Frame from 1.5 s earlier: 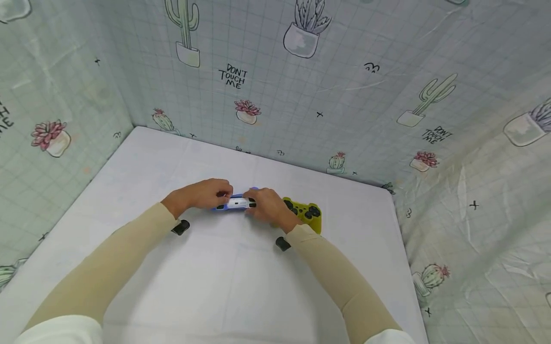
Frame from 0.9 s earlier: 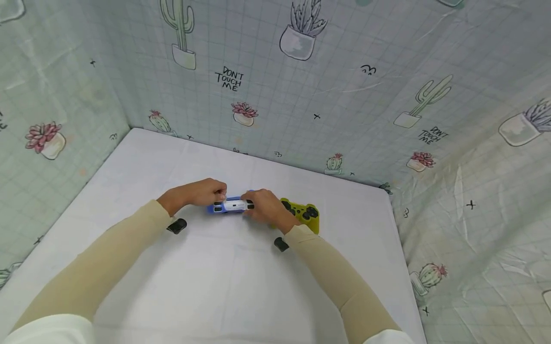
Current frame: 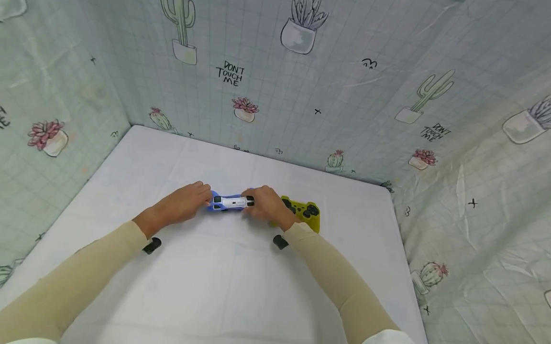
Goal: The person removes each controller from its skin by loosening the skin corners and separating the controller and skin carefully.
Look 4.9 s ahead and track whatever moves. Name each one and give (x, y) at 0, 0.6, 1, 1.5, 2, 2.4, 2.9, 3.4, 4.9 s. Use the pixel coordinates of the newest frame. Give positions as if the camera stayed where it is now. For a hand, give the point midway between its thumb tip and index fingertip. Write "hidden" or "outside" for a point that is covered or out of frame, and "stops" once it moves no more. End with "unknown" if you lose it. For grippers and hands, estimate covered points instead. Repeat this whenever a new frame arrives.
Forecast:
left hand: (205, 205) (213, 201) (220, 206) (219, 203) (218, 204) (202, 205) (196, 206) (200, 206) (212, 195)

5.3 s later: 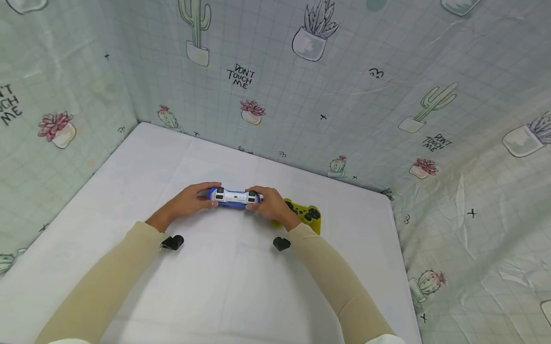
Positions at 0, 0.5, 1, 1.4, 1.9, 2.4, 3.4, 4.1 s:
left hand: (216, 195) (209, 191) (207, 190) (205, 191) (206, 190) (206, 194) (217, 191) (216, 188)

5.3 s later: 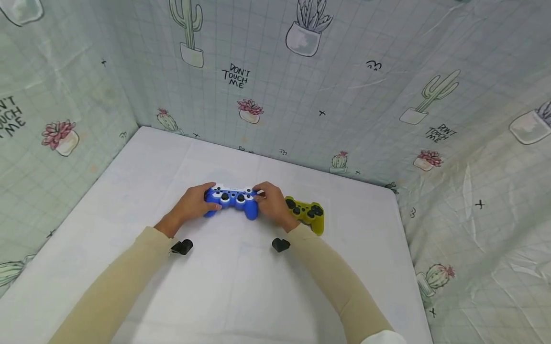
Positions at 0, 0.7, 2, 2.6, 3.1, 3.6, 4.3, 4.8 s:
right hand: (252, 194) (252, 196) (249, 200) (240, 191) (238, 191) (239, 191) (238, 197) (236, 205)

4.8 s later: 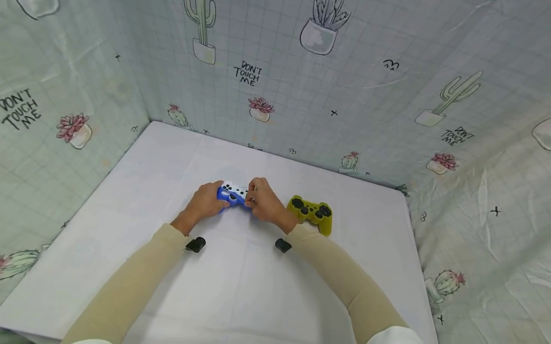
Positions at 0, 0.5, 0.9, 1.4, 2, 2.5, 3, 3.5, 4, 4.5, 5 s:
left hand: (223, 192) (222, 194) (222, 193) (222, 193) (222, 193) (220, 195) (220, 197) (221, 197) (221, 200) (221, 200) (218, 208)
right hand: (244, 204) (236, 194) (235, 194) (233, 196) (235, 198) (259, 199) (260, 200) (259, 199) (259, 205) (257, 207) (256, 211)

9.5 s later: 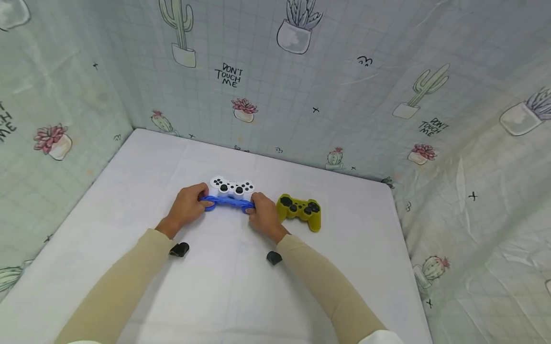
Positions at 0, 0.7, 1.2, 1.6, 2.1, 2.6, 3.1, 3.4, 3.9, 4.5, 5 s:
blue silicone controller skin: (228, 202) (227, 201) (227, 200) (228, 202) (228, 206) (231, 202) (230, 203) (230, 205) (227, 212) (227, 217) (224, 220)
left hand: (207, 201) (206, 199) (204, 198) (207, 201) (207, 196) (216, 199) (221, 199) (219, 201) stops
right hand: (247, 209) (248, 208) (248, 209) (245, 207) (248, 212) (242, 208) (241, 204) (242, 203) (236, 210) (238, 209) (236, 215)

